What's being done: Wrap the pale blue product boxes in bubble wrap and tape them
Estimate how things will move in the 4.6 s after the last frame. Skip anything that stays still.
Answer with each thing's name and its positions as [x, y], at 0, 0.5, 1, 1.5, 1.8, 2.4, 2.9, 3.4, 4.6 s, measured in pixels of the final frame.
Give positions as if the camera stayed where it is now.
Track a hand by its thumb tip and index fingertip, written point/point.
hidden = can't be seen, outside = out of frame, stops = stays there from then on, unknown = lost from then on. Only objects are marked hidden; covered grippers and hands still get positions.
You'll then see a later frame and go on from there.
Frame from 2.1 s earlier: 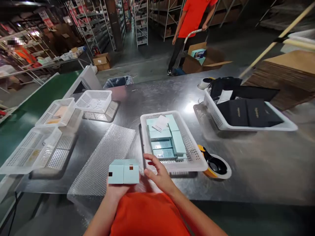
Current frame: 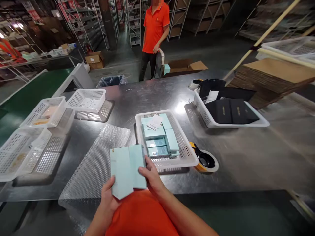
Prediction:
pale blue product box: [121, 172] [117, 172] [116, 173] [118, 173] [117, 171] [115, 170] [118, 175] [121, 177] [123, 178]
pale blue product box: [137, 167] [147, 167] [148, 168] [150, 165] [149, 163] [147, 164] [144, 168] [143, 172] [142, 173]
left hand: [116, 174]/[125, 170] [116, 173]/[125, 168] [111, 174]/[121, 159] [114, 172]/[125, 165] [113, 169]/[125, 165] [111, 166]/[124, 165] [114, 167]/[125, 167] [119, 168]/[130, 169] [119, 168]/[132, 170]
right hand: [139, 166]/[139, 156] [156, 159]/[138, 164] [154, 160]/[140, 161] [156, 154]/[143, 159] [154, 157]/[140, 160] [149, 158]/[140, 160] [145, 160]/[138, 163] [143, 161]/[136, 166] [142, 163]/[134, 168]

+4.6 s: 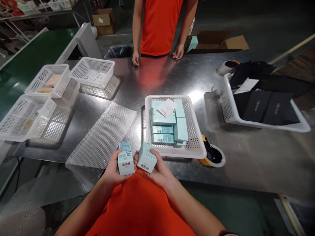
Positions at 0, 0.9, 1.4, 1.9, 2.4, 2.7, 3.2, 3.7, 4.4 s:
pale blue product box: [125, 159] [125, 159] [126, 155] [130, 155] [129, 156] [131, 159] [134, 155] [143, 145] [161, 138]
pale blue product box: [147, 157] [146, 158] [148, 155] [144, 156] [146, 161] [148, 163] [146, 162] [150, 141] [160, 130]
left hand: [123, 149]/[136, 153] [123, 150]/[134, 154] [126, 152]/[134, 154] [125, 150]/[132, 146] [136, 157]/[137, 145] [137, 159]/[139, 148] [140, 157]/[131, 143] [148, 151]/[133, 135] [128, 153]/[126, 153]
right hand: [148, 148]/[138, 152] [148, 148]/[138, 153] [148, 157]/[148, 147] [145, 161]/[145, 144] [149, 167]/[143, 150] [150, 160]/[139, 149] [153, 159]/[137, 155] [148, 159]/[151, 132] [163, 146]/[157, 129]

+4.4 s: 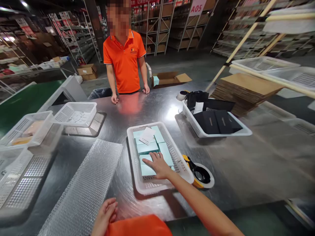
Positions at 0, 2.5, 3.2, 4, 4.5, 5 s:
white barcode paper slip: [147, 136] [128, 178] [117, 200] [123, 206] [111, 194] [112, 187]
left hand: [115, 201]/[115, 200] [102, 179]/[109, 181] [100, 198]/[110, 176] [112, 187]/[136, 198] [105, 193]/[105, 182] unknown
right hand: [153, 178]/[143, 159] [145, 197]/[136, 188] [134, 205]/[132, 196] [122, 158]/[122, 154] [125, 197]/[123, 184] [120, 198]/[119, 200]

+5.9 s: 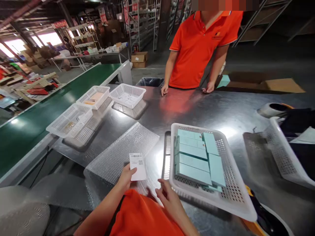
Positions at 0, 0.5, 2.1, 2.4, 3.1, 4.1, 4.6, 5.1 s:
pale blue product box: [194, 174] [194, 174] [190, 168] [148, 144] [133, 138] [137, 140] stops
pale blue product box: [194, 162] [194, 162] [194, 159] [154, 139] [138, 135] [141, 137] [141, 139] [140, 136]
bubble wrap sheet: [121, 159] [121, 159] [118, 154] [115, 154] [120, 156] [123, 150] [123, 151] [121, 147]
white barcode paper slip: [137, 166] [95, 129] stops
left hand: [140, 166]/[138, 163] [109, 151]/[109, 149] [125, 166]/[127, 154] [126, 167]/[128, 154] [126, 169]/[129, 156] [132, 140]/[139, 136] [134, 141]/[140, 139] [136, 141]/[140, 138]
right hand: [156, 187]/[156, 183] [150, 186]/[151, 184] [194, 176]/[195, 162] [150, 151]/[155, 140] [134, 144]/[137, 135] [147, 132]/[149, 130] [146, 135]/[145, 136] unknown

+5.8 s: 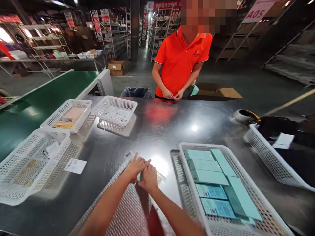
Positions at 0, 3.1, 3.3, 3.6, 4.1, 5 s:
pale blue product box: [139, 176] [120, 210] [111, 219] [101, 232] [117, 207] [137, 177]
pale blue product box: [143, 170] [125, 200] [115, 212] [106, 220] [121, 199] [141, 172]
bubble wrap sheet: [121, 203] outside outside outside outside [94, 221]
left hand: [137, 181]/[150, 161] [121, 211]/[118, 212] [112, 218]/[111, 222] outside/[104, 232] outside/[116, 235] outside/[137, 218]
right hand: [139, 182]/[143, 164] [127, 206]/[128, 193] [116, 235]/[119, 205] outside/[115, 208] [120, 219]/[125, 192] [138, 185]/[143, 168]

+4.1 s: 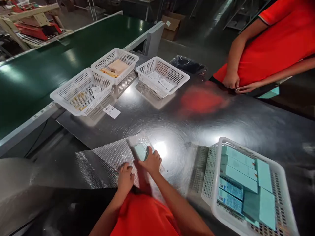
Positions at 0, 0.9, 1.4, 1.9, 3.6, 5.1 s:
pale blue product box: [139, 153] [161, 143] [154, 144] [144, 145] [182, 141] [166, 141]
pale blue product box: [143, 150] [167, 141] [158, 143] [150, 143] [189, 140] [170, 140]
bubble wrap sheet: [112, 161] [121, 152] [108, 154] [105, 156] [128, 150] [117, 153]
left hand: [133, 174]/[133, 167] [148, 182]/[151, 167] [142, 176]/[147, 167] unknown
right hand: [139, 161]/[148, 147] [160, 148]/[170, 139] [152, 150]/[151, 142] [141, 154]/[154, 140] [177, 144]/[191, 137] [165, 149]/[163, 139]

